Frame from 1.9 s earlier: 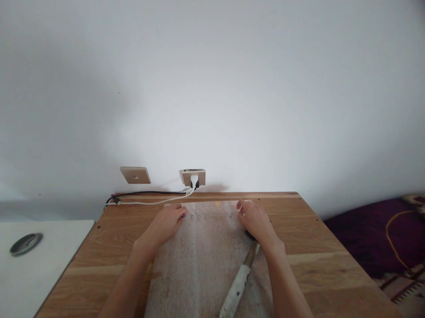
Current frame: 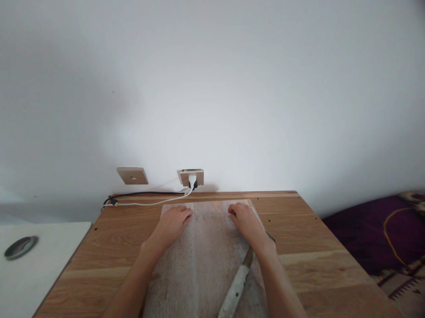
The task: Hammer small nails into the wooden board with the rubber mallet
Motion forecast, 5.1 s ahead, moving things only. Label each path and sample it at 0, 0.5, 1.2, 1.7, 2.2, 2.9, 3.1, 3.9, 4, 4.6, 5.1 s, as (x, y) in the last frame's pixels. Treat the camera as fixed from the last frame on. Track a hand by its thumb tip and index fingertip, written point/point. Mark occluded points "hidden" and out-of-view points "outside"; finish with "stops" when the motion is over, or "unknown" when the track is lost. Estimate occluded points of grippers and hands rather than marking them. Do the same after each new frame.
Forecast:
bunch of small nails: (210, 214) (210, 214) hidden hidden (199, 216) (201, 217) (203, 216) (202, 241) (201, 246) (209, 259) hidden
left hand: (189, 218)/(191, 221) (191, 218)/(190, 221) (190, 218)/(192, 222) (195, 209)/(193, 216) (197, 215)/(197, 216) (198, 217)/(198, 219) (199, 215)/(199, 220) (205, 219)/(205, 224) (209, 227)/(208, 238) (204, 256)/(210, 259) (207, 248)/(214, 251)
right hand: (234, 213)/(228, 214) (218, 216)/(221, 216) (215, 215)/(211, 218) (215, 214)/(208, 214) (208, 216)/(202, 217) (209, 215)/(202, 215) (210, 212)/(204, 214) (202, 225)/(193, 220) (206, 221)/(196, 216) (218, 216)/(209, 210) (219, 216)/(210, 210)

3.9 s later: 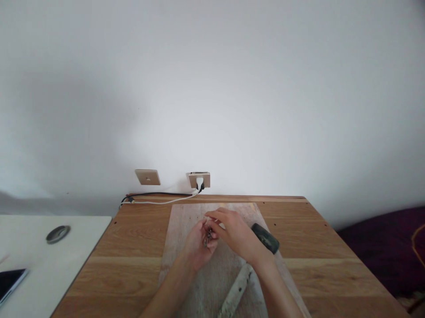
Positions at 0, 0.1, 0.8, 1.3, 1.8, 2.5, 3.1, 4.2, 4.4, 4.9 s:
rubber mallet with black head and white handle: (246, 269) (246, 269) (246, 269) (246, 269) (246, 269) (246, 269) (246, 269) (211, 266) (185, 265) (180, 266)
pale wooden board: (220, 260) (220, 260) (220, 260) (220, 260) (220, 260) (220, 260) (222, 260) (183, 264) (159, 264) (150, 267)
bunch of small nails: (208, 235) (207, 238) (214, 251) hidden hidden (218, 247) (214, 240) (178, 246) (153, 245) (137, 249)
left hand: (211, 218)/(211, 222) (215, 225)/(214, 235) (210, 253)/(216, 256) (213, 245)/(220, 249) (218, 245)/(227, 246) (176, 313)/(187, 304) outside/(187, 298) outside/(151, 298) outside/(124, 295) outside/(92, 286)
right hand: (208, 221)/(200, 217) (212, 217)/(203, 213) (223, 213)/(215, 208) (223, 214)/(216, 208) (226, 212)/(218, 208) (263, 222)/(254, 220) (295, 305)/(286, 286) (249, 303)/(242, 289) (223, 304)/(223, 287) (221, 299)/(220, 287)

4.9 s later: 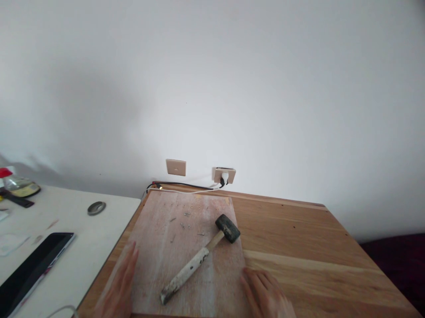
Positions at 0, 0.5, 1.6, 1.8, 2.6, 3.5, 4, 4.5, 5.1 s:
rubber mallet with black head and white handle: (206, 250) (206, 250) (271, 274) (270, 274) (272, 272) hidden hidden (291, 285) (302, 276)
pale wooden board: (185, 244) (184, 242) (243, 261) (247, 259) stops
bunch of small nails: (183, 224) (185, 223) (252, 245) (271, 245) stops
left hand: (125, 284)/(134, 253) (134, 273)/(139, 246) (194, 281)/(194, 264) (206, 269)/(213, 261) (219, 243)/(225, 246) outside unknown
right hand: (245, 284)/(242, 274) (235, 282)/(232, 267) unknown

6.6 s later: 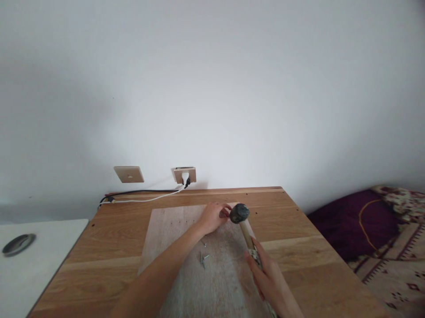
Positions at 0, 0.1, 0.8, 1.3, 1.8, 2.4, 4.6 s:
rubber mallet with black head and white handle: (251, 246) (250, 245) (249, 245) (251, 247) (254, 253) (253, 255) (244, 251)
left hand: (227, 219)/(233, 212) (226, 218)/(232, 212) (227, 219)/(233, 213) (210, 247)/(211, 243) (204, 242)/(206, 246) (221, 216)/(225, 217) (211, 254)/(207, 247)
right hand: (245, 251)/(245, 238) (243, 251)/(243, 238) (243, 250)/(243, 237) (245, 252)/(244, 238) (250, 260)/(248, 245) (250, 264)/(247, 247) (242, 260)/(240, 245)

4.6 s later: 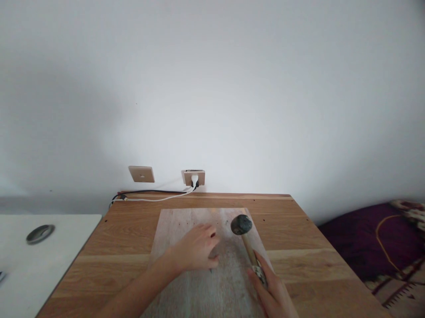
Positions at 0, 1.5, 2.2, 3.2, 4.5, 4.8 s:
rubber mallet with black head and white handle: (252, 257) (251, 259) (238, 249) (246, 254) (240, 252) (234, 248)
left hand: (218, 257)/(215, 250) (217, 224)/(220, 223) (210, 224)/(216, 219) (204, 243)/(209, 244) (209, 223)/(211, 224) (208, 224)/(212, 217)
right hand: (251, 266)/(248, 251) (249, 268)/(247, 252) (236, 257)/(235, 240) (244, 263)/(241, 249) (238, 260)/(236, 247) (231, 255)/(229, 242)

